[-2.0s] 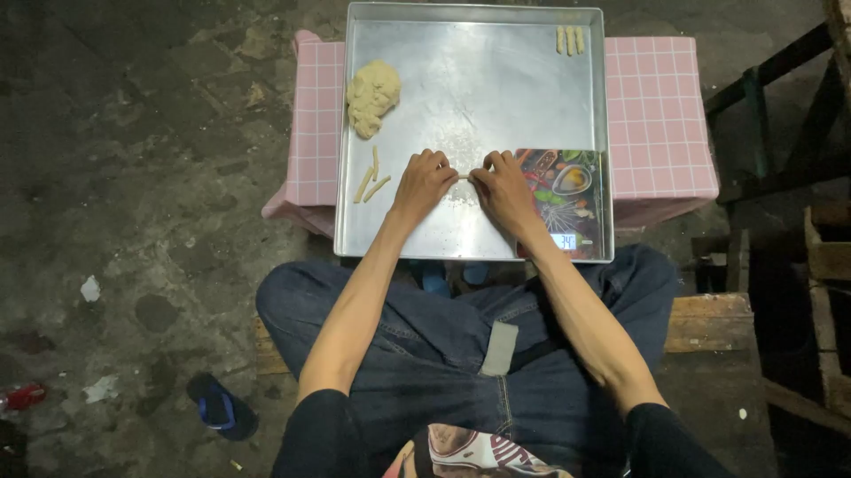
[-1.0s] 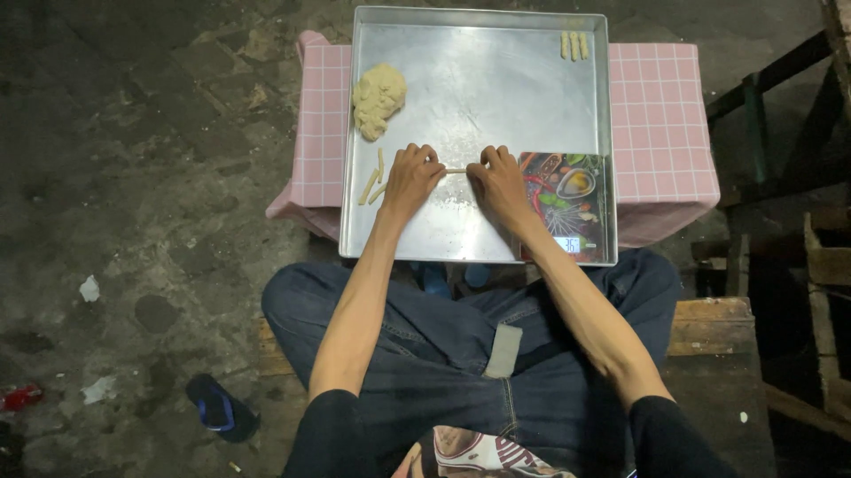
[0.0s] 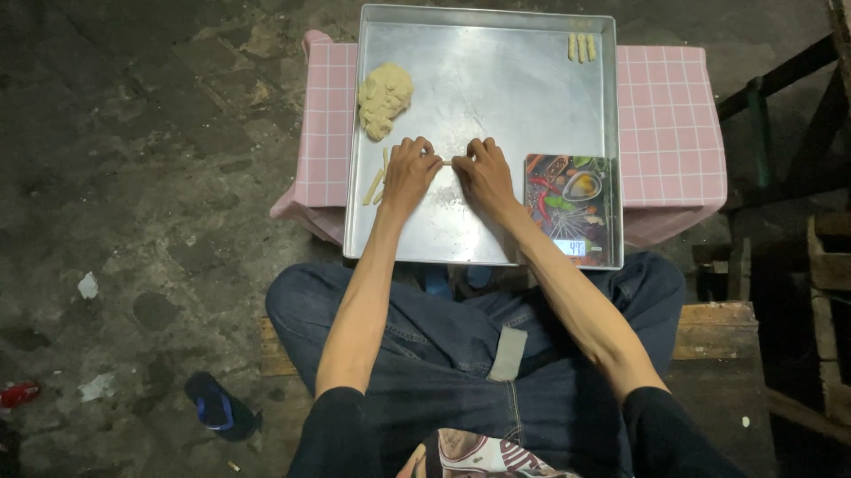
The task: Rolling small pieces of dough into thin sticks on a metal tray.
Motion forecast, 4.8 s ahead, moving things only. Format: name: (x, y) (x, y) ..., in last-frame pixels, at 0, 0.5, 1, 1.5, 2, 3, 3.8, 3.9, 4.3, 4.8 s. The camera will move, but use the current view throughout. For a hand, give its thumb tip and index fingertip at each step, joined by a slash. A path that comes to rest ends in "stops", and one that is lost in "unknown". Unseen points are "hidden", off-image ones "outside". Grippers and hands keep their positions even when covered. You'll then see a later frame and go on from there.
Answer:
thin dough stick: (448, 163) (459, 163) (463, 138) (458, 194) (455, 146) (460, 149) (468, 184) (465, 184) (451, 191) (447, 193)
left hand: (444, 163)/(438, 166) (431, 144)/(433, 137) (419, 127)/(415, 119) (420, 129)/(416, 123) (424, 140)/(422, 134) (494, 162)/(471, 129) (502, 219)/(475, 185) (485, 214)/(460, 176) (446, 199)/(445, 192) (442, 197)/(440, 193)
right hand: (454, 163)/(459, 171) (448, 170)/(451, 152) (420, 133)/(449, 106) (421, 231)/(442, 199) (452, 157)/(465, 143) (542, 186)/(543, 170) (547, 188)/(550, 176) (541, 189)/(544, 178) (468, 193)/(460, 181) (454, 195)/(453, 192)

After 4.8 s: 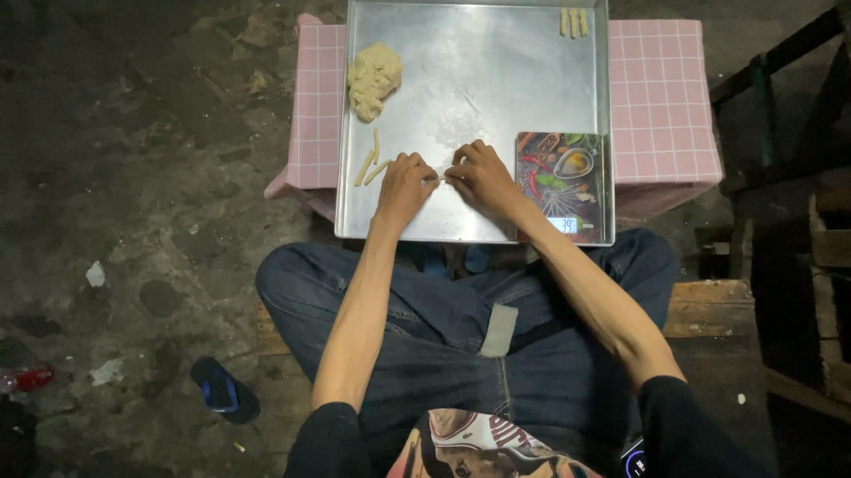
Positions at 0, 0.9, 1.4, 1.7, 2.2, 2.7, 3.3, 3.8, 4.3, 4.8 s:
thin dough stick: (441, 178) (448, 172) (456, 166) (454, 150) (452, 177) (452, 151) (452, 174) (449, 147) (451, 162) (453, 166)
left hand: (436, 181)/(435, 178) (440, 174)/(437, 175) (459, 194)/(448, 165) (463, 163)/(447, 130) (460, 214)/(443, 186) (477, 166)/(458, 134) (484, 208)/(461, 175) (503, 160)/(478, 128) (507, 193)/(478, 158) (515, 206)/(485, 172)
right hand: (448, 179)/(448, 177) (456, 178)/(456, 176) (462, 194)/(460, 169) (437, 161)/(459, 132) (459, 217)/(467, 188) (506, 194)/(509, 166) (505, 202)/(519, 169) (518, 200)/(529, 168) stops

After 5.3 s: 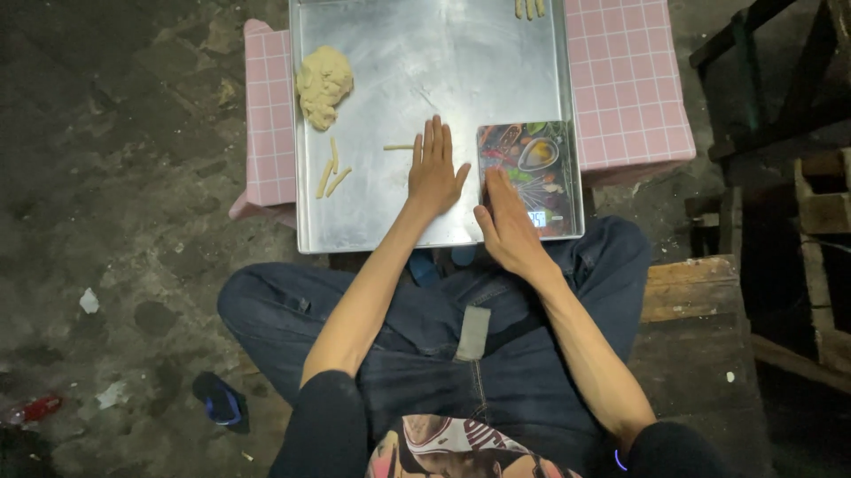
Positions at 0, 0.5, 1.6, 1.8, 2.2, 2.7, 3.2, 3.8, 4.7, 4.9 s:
thin dough stick: (411, 147) (414, 181) (408, 135) (409, 151) (399, 179) (405, 181) (385, 180) (384, 171) (404, 176) (403, 177)
left hand: (471, 161)/(446, 128) (452, 222)/(431, 192) (429, 128)/(404, 96) (429, 161)/(403, 124) (412, 217)/(392, 181) (388, 176)/(391, 172) (378, 178)/(378, 178) (384, 175)/(381, 175) (390, 173)/(387, 176) (392, 174)/(391, 176)

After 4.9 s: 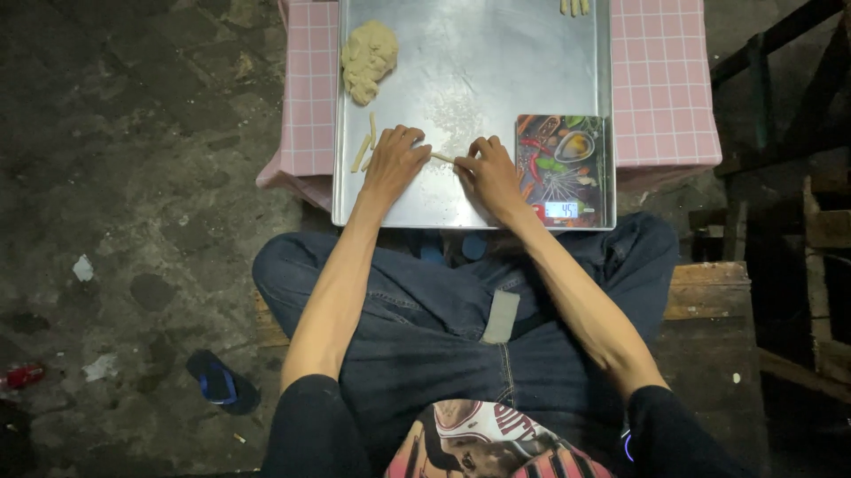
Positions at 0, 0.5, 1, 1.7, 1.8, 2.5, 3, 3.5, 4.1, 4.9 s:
thin dough stick: (441, 157) (445, 145) (442, 147) (483, 154) (484, 161) (486, 167) (489, 169) (489, 165) (496, 155) (491, 157)
left hand: (429, 154)/(427, 155) (453, 165)/(450, 139) (419, 150)/(418, 149) (470, 147)/(465, 139) (473, 145)/(468, 136) (490, 160)/(487, 155) (490, 165)/(491, 157) (482, 177)/(489, 151) (491, 158)/(493, 149) (488, 158)/(482, 146)
right hand: (456, 167)/(457, 166) (455, 149)/(457, 157) (463, 151)/(466, 150) (501, 157)/(500, 145) (500, 156)/(499, 144) (486, 156)/(488, 155) (494, 158)/(488, 157) (499, 153)/(494, 154) (504, 151)/(502, 149) (500, 157)/(498, 153)

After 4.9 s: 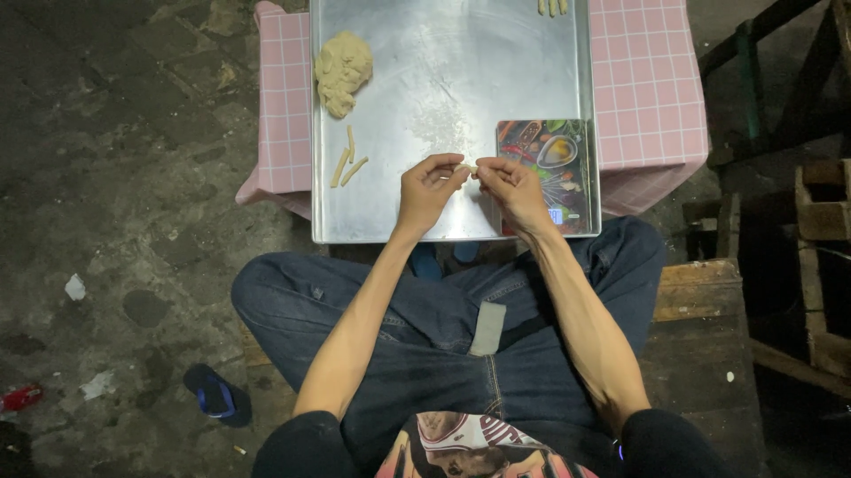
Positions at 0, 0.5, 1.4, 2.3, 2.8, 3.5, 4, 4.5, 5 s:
left hand: (467, 171)/(461, 158) (468, 170)/(462, 156) (469, 173)/(467, 163) (467, 176)/(467, 169) (463, 173)/(466, 177) (460, 167)/(459, 161) (465, 179)/(466, 169) (461, 176)/(464, 173) (462, 175)/(459, 165)
right hand: (479, 169)/(478, 164) (478, 172)/(480, 167) (479, 169)/(483, 164) (470, 176)/(479, 159) (465, 179)/(477, 152) (474, 170)/(474, 158) (472, 174)/(473, 166) (467, 181)/(466, 168) (461, 181)/(464, 168)

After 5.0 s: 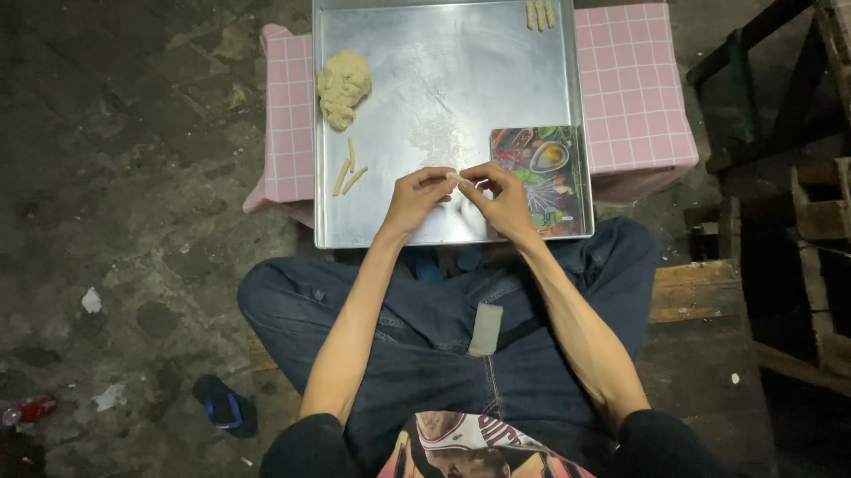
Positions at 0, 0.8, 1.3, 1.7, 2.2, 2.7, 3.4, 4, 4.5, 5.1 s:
thin dough stick: (455, 177) (483, 59) (509, 16) (513, 17) (518, 20) stops
short dough stick: (355, 181) (355, 181) (355, 181) (355, 181) (355, 181) (355, 181) (355, 181) (357, 180) (359, 180) (392, 196)
left hand: (456, 180)/(454, 170) (481, 57)/(473, 51) (493, 12)/(505, 16) (513, 10)/(494, 7) (516, 13)/(503, 7) (512, 18)/(505, 12) (502, 13)/(503, 22) (404, 72)/(408, 73) (263, 113)/(274, 115) (278, 113)/(289, 118)
right hand: (456, 186)/(458, 173) (587, 139)/(581, 139) (589, 135)/(577, 139) (589, 136)/(577, 138) (589, 138)/(579, 138) (590, 139)/(579, 140) (587, 138)/(576, 141) (574, 135)/(570, 131) (369, 195)/(360, 184) (388, 198)/(389, 201)

